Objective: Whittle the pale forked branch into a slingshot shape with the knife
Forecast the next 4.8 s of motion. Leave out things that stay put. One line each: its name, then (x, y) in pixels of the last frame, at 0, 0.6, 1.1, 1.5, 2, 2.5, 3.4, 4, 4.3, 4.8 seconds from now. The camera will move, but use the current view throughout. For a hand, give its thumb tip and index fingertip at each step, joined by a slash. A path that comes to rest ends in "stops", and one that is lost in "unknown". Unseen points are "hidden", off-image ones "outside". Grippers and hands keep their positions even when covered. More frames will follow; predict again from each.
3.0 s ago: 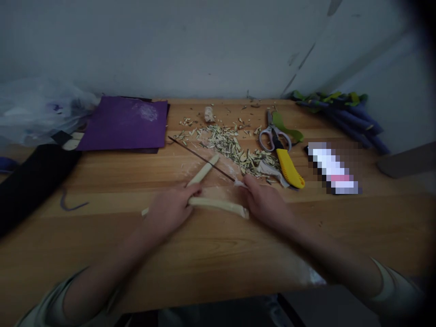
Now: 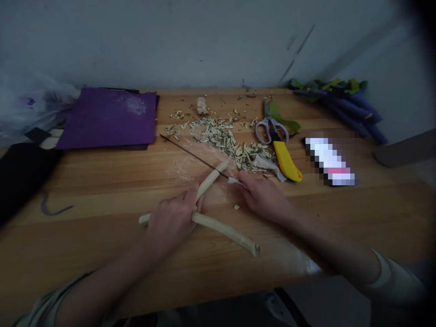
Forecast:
pale forked branch: (198, 214) (186, 217) (191, 229) (184, 233) (195, 247) (196, 248) (174, 217) (185, 215) (181, 212) (201, 222)
thin saw blade with white-wrapped grip: (202, 160) (192, 168) (182, 186) (195, 190) (192, 196) (191, 195) (185, 180) (199, 178) (192, 170) (190, 174)
left hand: (198, 202)/(198, 188) (235, 251)/(229, 249) (262, 259)/(249, 256) (251, 257)/(243, 252) (266, 293)/(253, 288) (261, 289)/(254, 288) (197, 226)/(183, 240) (204, 209)/(186, 239) (202, 206)/(184, 234) (217, 225)/(202, 240)
right hand: (238, 186)/(237, 185) (231, 191)/(231, 190) (239, 200)/(240, 201) (242, 198)/(239, 203) (242, 208)/(238, 213) (244, 212)/(241, 214) (237, 207)/(238, 206) (246, 207)/(247, 207) (239, 204)/(240, 204) (244, 193)/(239, 190)

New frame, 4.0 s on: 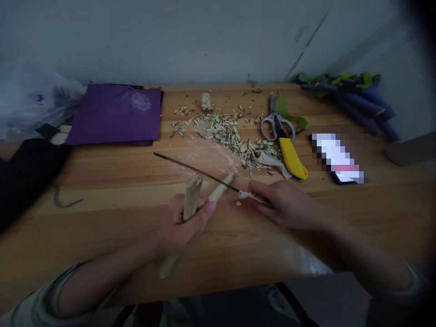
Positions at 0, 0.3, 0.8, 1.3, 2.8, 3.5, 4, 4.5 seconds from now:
pale forked branch: (191, 209) (188, 206) (207, 216) (208, 208) (193, 203) (200, 216) (196, 213) (205, 220)
thin saw blade with white-wrapped grip: (204, 174) (197, 165) (195, 170) (200, 178) hidden (186, 184) (208, 184) (181, 189)
left hand: (210, 204)/(192, 232) (208, 201)/(191, 228) (222, 219)/(208, 233) (229, 249)/(228, 256) (217, 231)/(215, 234) (227, 256)/(230, 255) (228, 245)/(227, 242) (238, 266)/(235, 263)
right hand: (251, 203)/(252, 203) (244, 200)/(245, 200) (248, 189)/(244, 187) (252, 193)/(244, 195) unknown

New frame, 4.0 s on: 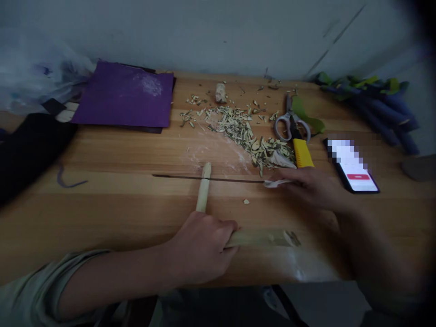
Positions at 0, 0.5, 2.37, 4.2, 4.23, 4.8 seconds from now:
pale forked branch: (201, 206) (211, 215) (209, 218) (207, 219) (207, 219) (213, 224)
thin saw blade with white-wrapped grip: (215, 179) (188, 181) (198, 180) (212, 182) (214, 182) (204, 183)
left hand: (233, 242)/(232, 238) (242, 264)/(239, 260) (234, 249)/(234, 252) (233, 249)/(237, 253) (233, 250)/(237, 254) (238, 253)/(243, 256)
right hand: (273, 188)/(261, 193) (254, 196)/(249, 200) (256, 200)/(254, 203) (266, 196)/(263, 201) (266, 196)/(263, 201) (261, 200)/(254, 202)

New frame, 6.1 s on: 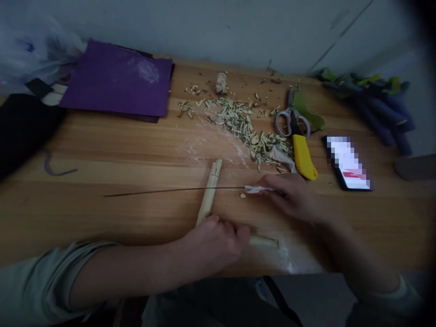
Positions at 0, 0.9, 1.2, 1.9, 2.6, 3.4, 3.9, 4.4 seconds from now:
pale forked branch: (204, 212) (206, 212) (207, 215) (207, 213) (210, 215) (215, 219) (203, 202) (208, 213)
thin saw blade with white-wrapped grip: (185, 189) (198, 171) (194, 172) (188, 170) (192, 170) (200, 174) (204, 170) (186, 177)
left hand: (230, 238)/(237, 237) (231, 239)/(233, 242) (232, 245)/(236, 249) (238, 244)/(238, 246) (240, 249)/(241, 252) (239, 253)/(243, 259) (244, 235)/(235, 230) (255, 261)/(242, 254)
right hand: (268, 188)/(264, 193) (258, 191)/(259, 195) (252, 194)/(251, 196) (252, 190)/(251, 194) (250, 193)/(249, 196) (254, 200)/(258, 202) (265, 188)/(267, 194) (249, 193)/(247, 194)

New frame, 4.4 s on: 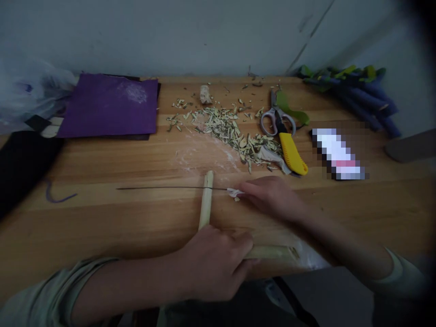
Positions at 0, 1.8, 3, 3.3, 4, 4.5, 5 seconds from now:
pale forked branch: (204, 221) (210, 235) (207, 234) (194, 230) (195, 228) (206, 236) (191, 227)
thin saw blade with white-wrapped grip: (181, 188) (184, 190) (182, 195) (183, 192) (205, 190) (188, 193) (182, 193)
left hand: (253, 264)/(242, 258) (241, 290)/(243, 278) (256, 285)/(243, 275) (240, 261)/(233, 255) (241, 257)/(232, 248) (247, 278)/(239, 271) (239, 255)/(231, 249)
right hand: (242, 196)/(241, 198) (249, 206)/(237, 209) (250, 201)/(231, 200) (251, 200)/(233, 196) (268, 189)/(246, 191) (255, 203)/(235, 202) (258, 193)/(239, 192)

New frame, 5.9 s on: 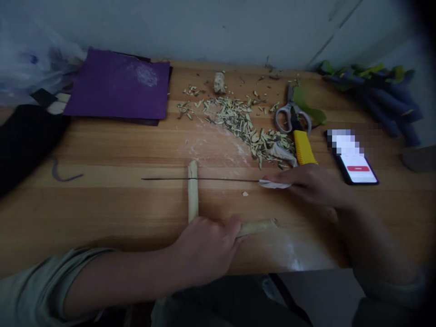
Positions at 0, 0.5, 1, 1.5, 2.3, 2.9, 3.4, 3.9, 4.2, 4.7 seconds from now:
pale forked branch: (193, 213) (204, 218) (202, 219) (201, 200) (202, 193) (197, 191) (206, 203) (198, 192) stops
thin saw blade with white-wrapped grip: (213, 179) (196, 182) (192, 182) (212, 170) (202, 162) (204, 161) (192, 163) (209, 163) (203, 162) (197, 163)
left hand: (240, 237)/(230, 233) (243, 252)/(237, 246) (242, 251)/(237, 245) (238, 233)/(231, 231) (236, 224)/(229, 217) (228, 217)/(225, 215) (230, 237)/(230, 237) (228, 222)/(229, 218) (226, 217)/(227, 217) (232, 222)/(226, 218)
right hand: (281, 185)/(258, 184) (271, 185)/(253, 186) (268, 192)/(249, 188) (276, 183)/(255, 179) (263, 181)/(245, 179) (271, 178)/(252, 175) (254, 186)/(240, 184) (271, 184)/(252, 185) (267, 183)/(248, 181) (271, 180)/(251, 176)

